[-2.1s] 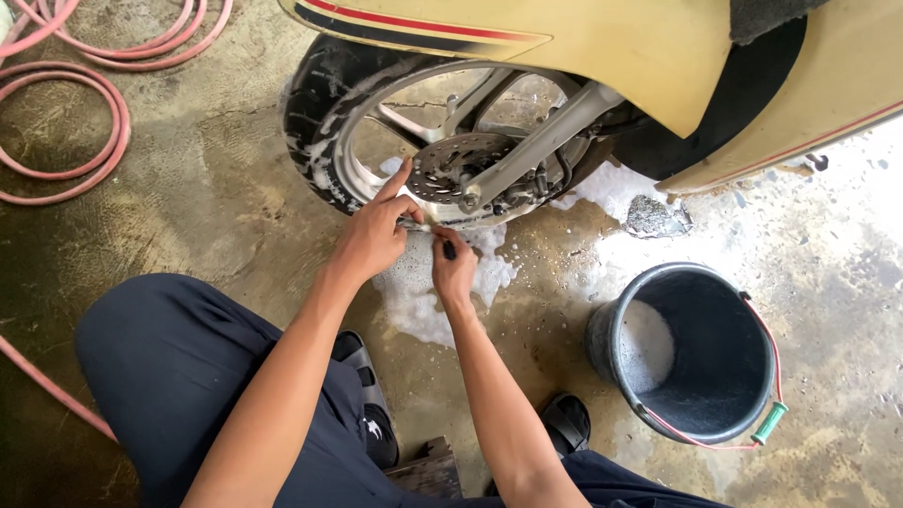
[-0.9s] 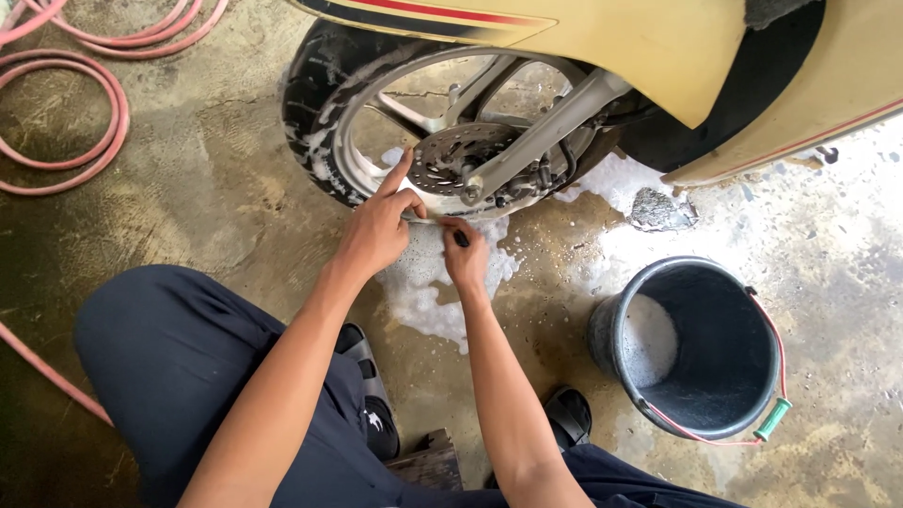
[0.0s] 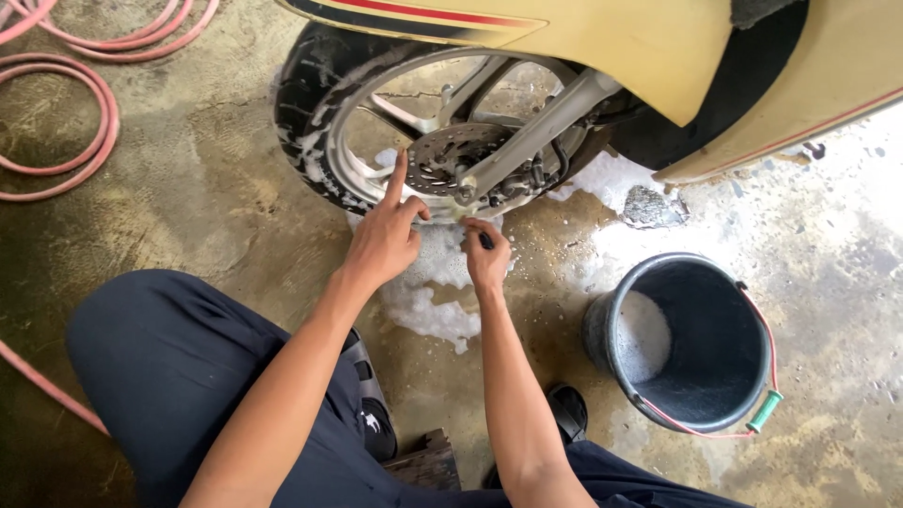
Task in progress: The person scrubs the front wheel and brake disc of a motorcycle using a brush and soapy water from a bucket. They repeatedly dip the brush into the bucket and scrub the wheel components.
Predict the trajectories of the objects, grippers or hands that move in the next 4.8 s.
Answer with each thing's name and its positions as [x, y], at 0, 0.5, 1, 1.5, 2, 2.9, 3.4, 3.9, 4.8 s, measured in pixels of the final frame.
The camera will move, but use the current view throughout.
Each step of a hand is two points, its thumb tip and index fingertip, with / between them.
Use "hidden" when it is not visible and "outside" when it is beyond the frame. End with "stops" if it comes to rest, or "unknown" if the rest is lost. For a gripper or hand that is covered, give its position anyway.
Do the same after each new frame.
small black-handled scrub brush: [477, 230] [497, 226] [517, 227] [531, 227] [520, 233] [488, 229] [500, 221] stops
right hand: [465, 232]/[459, 224] [488, 228]/[484, 217] [508, 227]/[507, 217] [522, 226]/[519, 217] [507, 230]/[506, 221] [483, 235]/[477, 226] [490, 221]/[485, 214] stops

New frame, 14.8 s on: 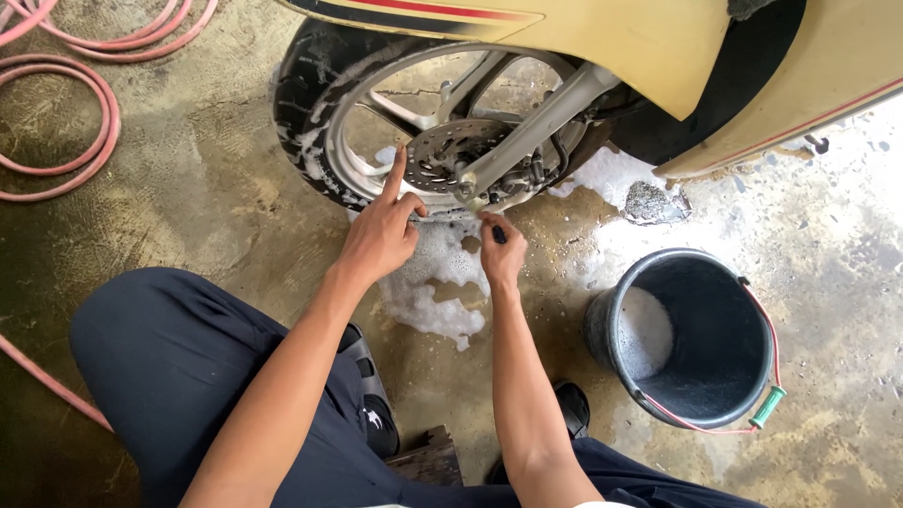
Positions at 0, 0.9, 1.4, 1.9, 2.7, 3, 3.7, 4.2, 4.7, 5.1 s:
small black-handled scrub brush: [490, 223] [484, 224] [482, 225] [478, 223] [465, 219] [458, 224] [457, 215] [439, 219] [451, 220] [473, 223]
left hand: [407, 224]/[417, 216] [405, 224]/[417, 214] [407, 223]/[418, 216] [406, 223]/[417, 218] [398, 208]/[409, 149] [398, 209]/[410, 149] [398, 214]/[409, 153] [389, 216]/[410, 154] [390, 218]/[411, 156] [396, 219]/[409, 156]
right hand: [481, 227]/[477, 219] [476, 227]/[471, 220] [473, 228]/[468, 220] [469, 227]/[464, 216] [457, 221]/[450, 211] [445, 225]/[440, 218] [452, 217]/[443, 209] [430, 223]/[422, 212] [443, 219]/[434, 213] [463, 220]/[453, 215]

